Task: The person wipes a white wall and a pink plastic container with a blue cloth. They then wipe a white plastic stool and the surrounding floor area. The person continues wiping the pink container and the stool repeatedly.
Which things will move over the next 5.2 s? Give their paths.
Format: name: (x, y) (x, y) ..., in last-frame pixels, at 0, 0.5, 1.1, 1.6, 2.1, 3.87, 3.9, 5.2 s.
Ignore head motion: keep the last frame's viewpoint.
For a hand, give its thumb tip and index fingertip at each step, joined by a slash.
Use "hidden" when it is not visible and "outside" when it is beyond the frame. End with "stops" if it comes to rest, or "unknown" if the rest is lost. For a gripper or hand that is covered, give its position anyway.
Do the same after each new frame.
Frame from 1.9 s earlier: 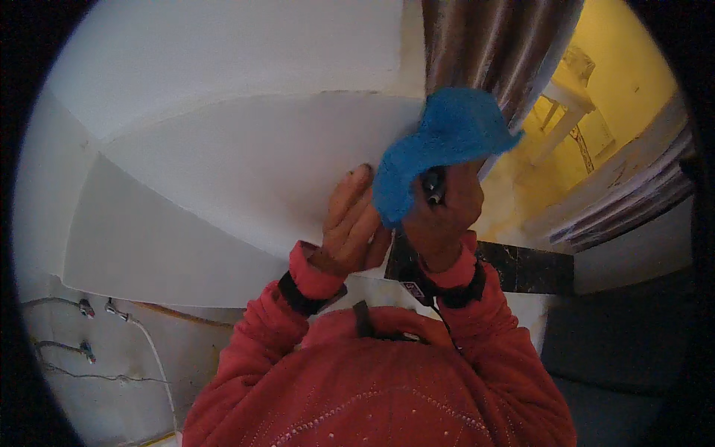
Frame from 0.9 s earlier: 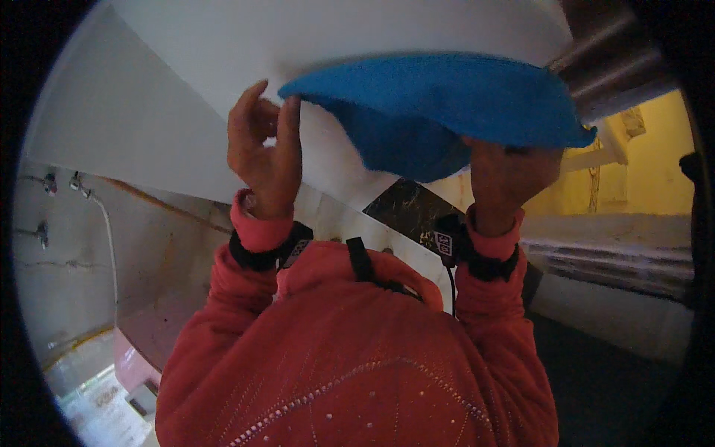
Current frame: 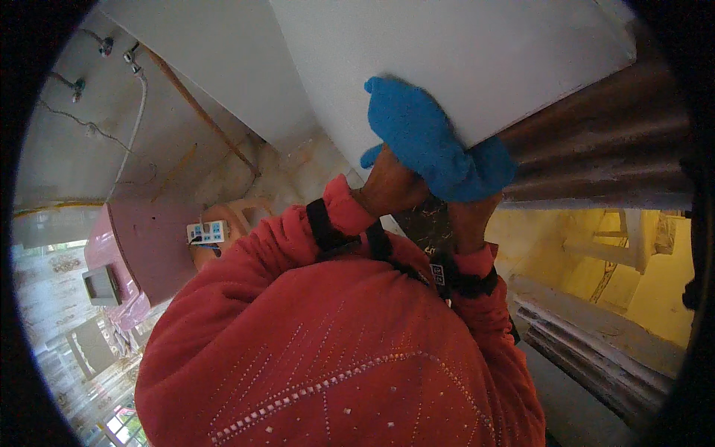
blue cloth: (430, 143) (401, 122) (401, 144) (355, 49) (337, 81) (411, 175) (409, 176) (395, 171)
left hand: (441, 183)/(450, 146) (431, 155)/(423, 125) (430, 154)/(423, 125) (348, 81)/(338, 68) (334, 87)/(329, 83) (434, 177)/(426, 171) (435, 177)/(426, 170) (413, 162)/(418, 162)
right hand: (444, 164)/(466, 148) (478, 183)/(486, 165) (448, 93)/(446, 79) (472, 79)/(474, 71) (478, 109)/(487, 96) (498, 158)/(498, 141) (505, 150)/(505, 135) (513, 156)/(507, 140)

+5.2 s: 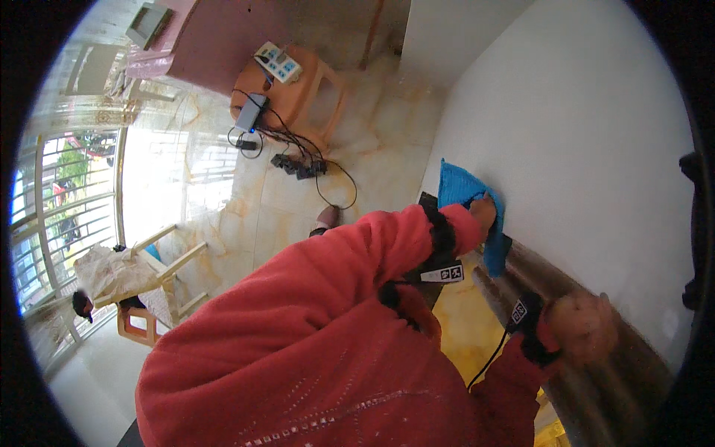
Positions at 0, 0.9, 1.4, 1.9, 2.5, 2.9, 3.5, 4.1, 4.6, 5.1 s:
blue cloth: (471, 192) (664, 199) (561, 157) (519, 175) (537, 184) (545, 183) (593, 188) (558, 262) (573, 257) (486, 228)
left hand: (492, 205)/(493, 208) (616, 265)/(647, 230) (513, 244)/(541, 224) (382, 215)/(387, 202) (323, 231)/(329, 224) (325, 232)/(332, 226) (325, 226)/(331, 219) (319, 214)/(323, 207) (331, 222)/(334, 217) (270, 207)/(274, 199)
right hand: (585, 322)/(589, 301) (600, 356)/(627, 348) (531, 183)/(550, 172) (514, 194)/(519, 184) (535, 206)/(540, 198) (529, 205)/(535, 204) (567, 222)/(578, 212) (526, 249)/(531, 245) (529, 260)/(530, 254) (471, 208)/(474, 201)

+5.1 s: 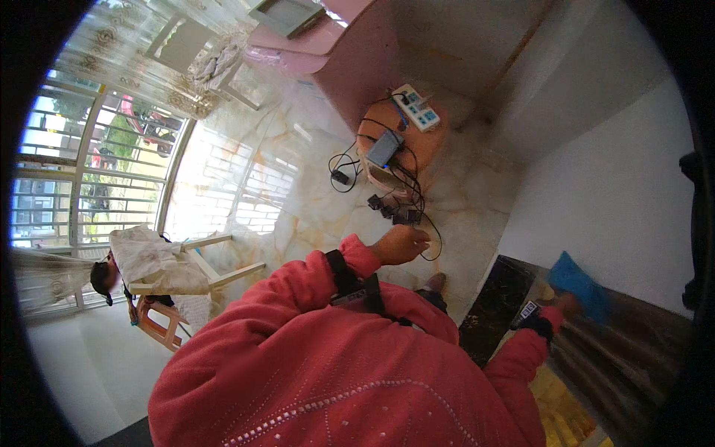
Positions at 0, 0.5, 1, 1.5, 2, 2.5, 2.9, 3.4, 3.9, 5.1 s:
blue cloth: (579, 285) (400, 145) (344, 57) (323, 80) (344, 61) (364, 73) (377, 100) (397, 59) (406, 23) (317, 73)
left hand: (427, 247)/(426, 240) (296, 179)/(299, 176) (260, 136)/(264, 134) (266, 108)/(270, 107) (260, 89)/(262, 89) (272, 62)/(270, 42) (274, 60)/(273, 37) (272, 63)/(273, 41) (264, 49)/(269, 31) (284, 36)/(290, 21)
right hand: (573, 270)/(571, 265) (405, 136)/(409, 136) (330, 59)/(342, 53) (318, 89)/(325, 84) (330, 75)/(338, 70) (350, 81)/(358, 79) (362, 105)/(373, 107) (390, 55)/(402, 51) (406, 12)/(423, 13) (303, 85)/(312, 79)

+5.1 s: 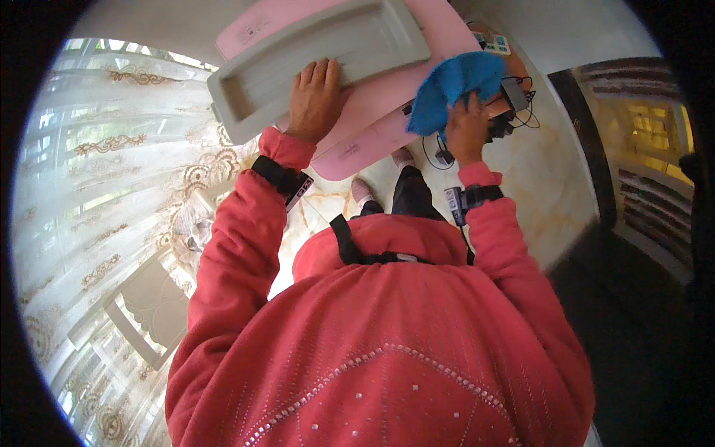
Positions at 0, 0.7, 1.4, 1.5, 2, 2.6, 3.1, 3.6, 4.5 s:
blue cloth: (452, 87) (430, 86) (411, 111) (383, 126) (431, 97) (427, 106) (477, 62) (479, 97) (376, 164)
gray plastic tray: (318, 58) (320, 12) (317, 18) stops
left hand: (348, 92)/(335, 64) (347, 36)/(342, 11) (325, 110)/(317, 84) (328, 111)/(318, 83) (338, 106)/(323, 80) (337, 106)/(323, 79) (334, 110)/(322, 82) (334, 116)/(324, 84) (338, 106)/(330, 81)
right hand: (451, 113)/(458, 97) (449, 109)/(450, 86) (429, 123)/(429, 98) (401, 140)/(400, 117) (447, 106)/(455, 89) (436, 118)/(463, 107) (471, 74)/(475, 69) (458, 120)/(465, 119) (363, 178)/(360, 179)

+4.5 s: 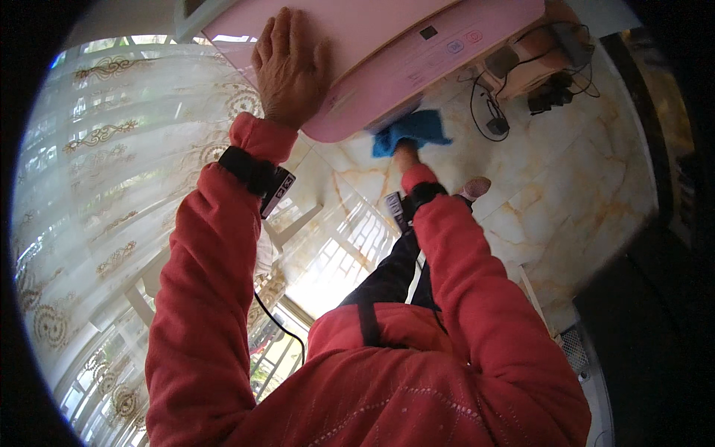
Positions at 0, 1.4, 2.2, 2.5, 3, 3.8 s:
blue cloth: (411, 131) (512, 49) (519, 2) (394, 64) outside (338, 38)
left hand: (323, 44)/(303, 13) (331, 42)/(304, 11) (328, 48)/(300, 14) (326, 54)/(300, 19) (329, 52)/(303, 17) (293, 48)/(299, 39)
right hand: (396, 147)/(393, 150) (474, 49)/(485, 39) (534, 15)/(538, 5) (424, 95)/(415, 77) outside (350, 3)/(358, 4)

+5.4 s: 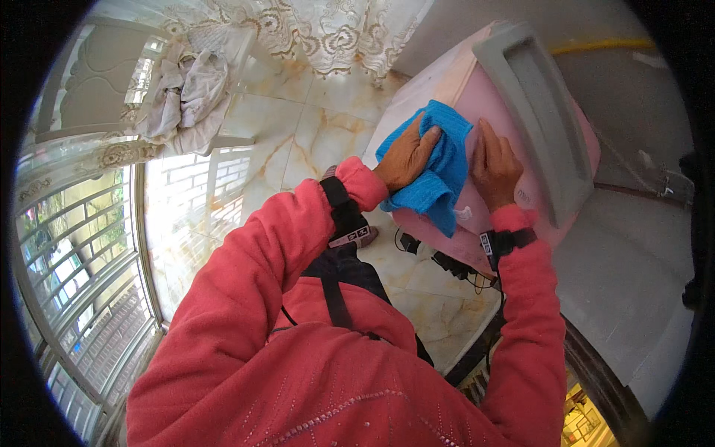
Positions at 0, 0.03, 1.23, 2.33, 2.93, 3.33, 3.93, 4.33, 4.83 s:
blue cloth: (436, 168) (435, 163) (416, 130) (383, 182) (376, 195) (414, 191) (415, 193) (434, 185) (428, 185)
left hand: (434, 136)/(435, 124) (432, 131)/(435, 122) (391, 149)/(387, 141) (386, 187)/(386, 161) (365, 214)/(365, 188) (391, 192)/(383, 166) (447, 201)/(440, 159) (436, 189)/(434, 145) (409, 187)/(391, 161)
right hand: (484, 140)/(483, 122) (483, 140)/(483, 121) (482, 160)/(484, 133) (485, 151)/(485, 123) (487, 138)/(487, 115) (482, 136)/(482, 113) (441, 238)/(451, 221) (403, 235)/(413, 213) (414, 227)/(418, 206)

